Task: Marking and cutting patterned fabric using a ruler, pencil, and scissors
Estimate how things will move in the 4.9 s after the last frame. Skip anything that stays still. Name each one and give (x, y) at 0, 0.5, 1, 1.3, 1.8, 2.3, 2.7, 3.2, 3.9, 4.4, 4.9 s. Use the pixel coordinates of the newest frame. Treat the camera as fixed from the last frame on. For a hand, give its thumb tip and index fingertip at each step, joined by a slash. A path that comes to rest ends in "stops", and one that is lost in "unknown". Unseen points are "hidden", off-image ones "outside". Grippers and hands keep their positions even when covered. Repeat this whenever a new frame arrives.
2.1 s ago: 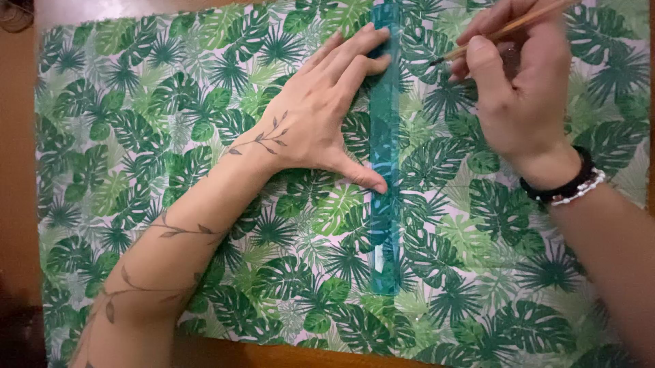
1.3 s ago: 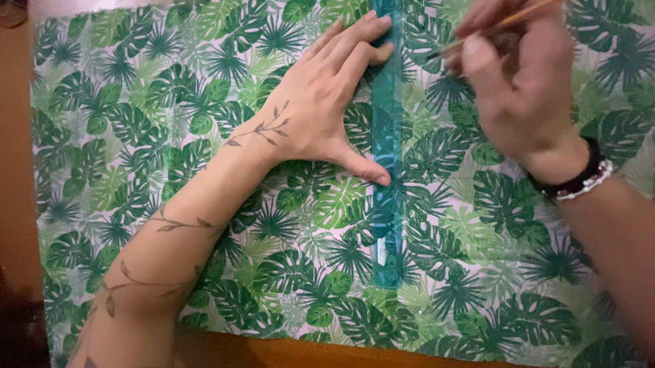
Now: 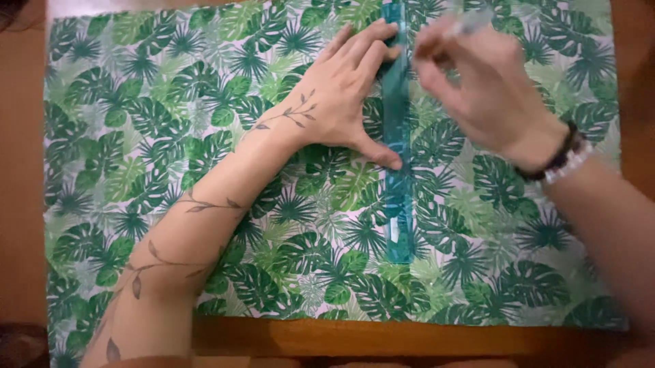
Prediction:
translucent blue ruler: (397, 128) (396, 127) (396, 132) (414, 158) (415, 206) (413, 206) (412, 206) (409, 202) (405, 205) stops
orange ballpoint pen: (455, 31) (477, 83) (513, 28) outside (635, 162) (555, 111) (530, 115) (521, 120) (520, 121) (519, 121) (509, 124)
left hand: (397, 173)/(395, 52) (397, 172)/(396, 51) (394, 170)/(399, 47) (414, 191)/(417, 69) (424, 257)/(425, 143) (415, 268)/(421, 149) (416, 270)/(420, 148) (409, 272)/(419, 156) (411, 281)/(411, 163) (407, 291)/(413, 159) (406, 292)/(412, 161)
right hand: (415, 62)/(416, 52) (425, 123)/(423, 118) (484, 9)/(478, 18) outside/(651, 109) (555, 158)/(567, 153) (501, 124)/(500, 123) (493, 125)/(494, 124) (488, 127)/(494, 125) stops

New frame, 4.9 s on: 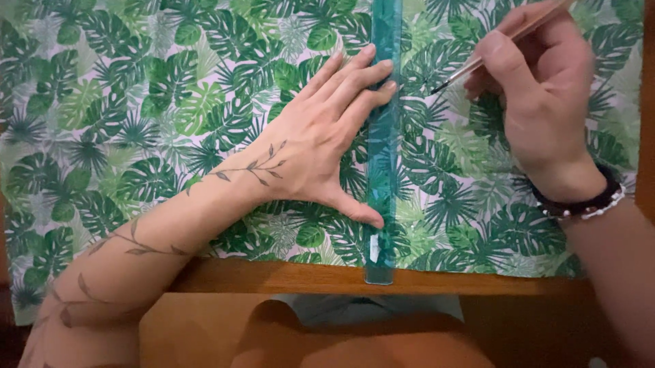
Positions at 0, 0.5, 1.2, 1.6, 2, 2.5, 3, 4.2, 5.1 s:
translucent blue ruler: (384, 135) (382, 134) (384, 136) (385, 137) (384, 137) (385, 137) (385, 138) (378, 144) (380, 153)
orange ballpoint pen: (514, 37) (509, 40) (512, 41) (512, 42) (481, 63) (479, 65) (472, 70) (471, 217) (453, 105)
left hand: (382, 235)/(397, 84) (382, 235)/(394, 89) (387, 238)/(395, 88) (389, 236)/(396, 90) (388, 235)/(395, 90) (388, 237)/(394, 90) (388, 236)/(395, 91) (384, 235)/(386, 93) (378, 237)/(386, 96)
right hand: (487, 37)/(497, 40) (487, 42)/(491, 50) (491, 40)/(492, 52) (489, 38)/(485, 51) (486, 39)/(483, 58) (485, 42)/(480, 62) (489, 38)/(485, 69) (417, 213)/(410, 200) (410, 101)/(406, 99)

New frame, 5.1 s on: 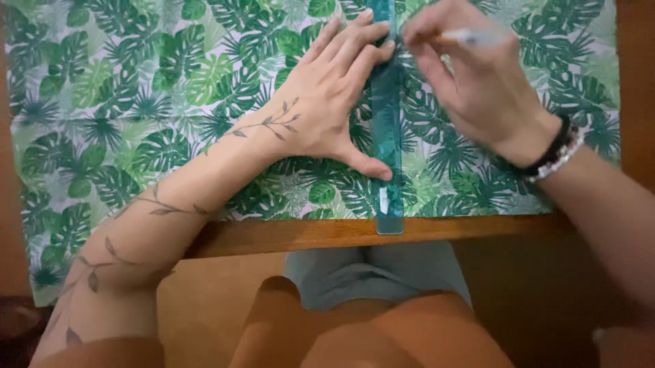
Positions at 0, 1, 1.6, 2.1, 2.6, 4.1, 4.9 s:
translucent blue ruler: (387, 102) (373, 83) (367, 74) (370, 69) (364, 94) (367, 90) (352, 77)
orange ballpoint pen: (455, 38) outside outside stops
left hand: (390, 184)/(390, 48) (386, 162)/(413, 76) (406, 92)/(387, 55) (403, 85)/(385, 30) (402, 94)/(388, 38) (407, 108)/(393, 42) (390, 90)/(386, 31)
right hand: (414, 46)/(410, 46) outside outside outside outside outside outside

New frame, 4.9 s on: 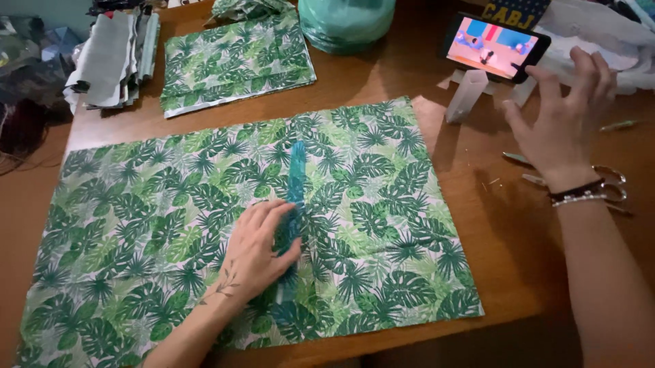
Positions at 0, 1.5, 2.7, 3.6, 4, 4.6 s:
translucent blue ruler: (292, 227) (262, 209) (254, 203) stops
sewing pin: (500, 184) hidden (487, 178) (391, 114) (395, 105) (401, 109)
left hand: (303, 241)/(296, 207) (253, 218)/(258, 199) (348, 200)/(339, 189) (394, 155)/(362, 117) (401, 143)/(384, 110) (402, 141)/(377, 115)
right hand: (509, 98)/(529, 72) (480, 184)/(495, 168) (483, 173)/(490, 172) (402, 99)/(400, 103) (406, 104)/(400, 104) (420, 117)/(403, 110)

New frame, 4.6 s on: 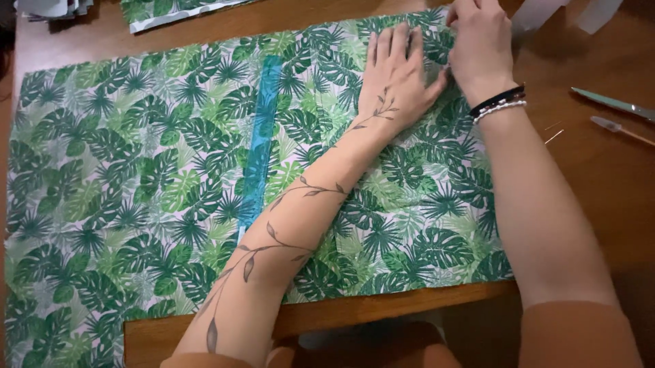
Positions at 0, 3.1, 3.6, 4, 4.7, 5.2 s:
sewing pin: (554, 136) (554, 136) (554, 136) hidden hidden (504, 125)
left hand: (448, 67)/(417, 30) (430, 60)/(419, 23) (418, 52)/(412, 42) (360, 101)/(357, 49) (451, 183)/(460, 116) (451, 190)/(455, 113)

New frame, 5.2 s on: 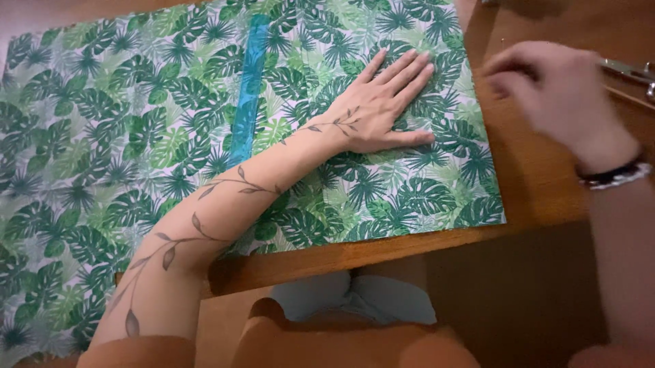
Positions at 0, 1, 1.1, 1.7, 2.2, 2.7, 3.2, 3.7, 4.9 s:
sewing pin: (481, 74) (428, 95) (423, 94) (416, 92) hidden hidden hidden hidden hidden
sewing pin: hidden hidden hidden hidden hidden hidden (508, 89) (381, 169) (372, 151)
left hand: (431, 139)/(435, 65) (415, 141)/(404, 94) (414, 141)/(405, 94) (417, 146)/(412, 110) (422, 149)/(419, 90) (422, 163)/(432, 100) (335, 215)/(349, 135) (304, 220)/(310, 123) (307, 133)/(313, 90)
right hand: (494, 77)/(488, 74) (440, 96)/(437, 94) (436, 96)/(435, 94) (426, 91)/(425, 92) (479, 65)/(480, 47) (526, 85)/(532, 83) (508, 88)/(512, 81) (391, 172)/(390, 167) (378, 157)/(378, 152)

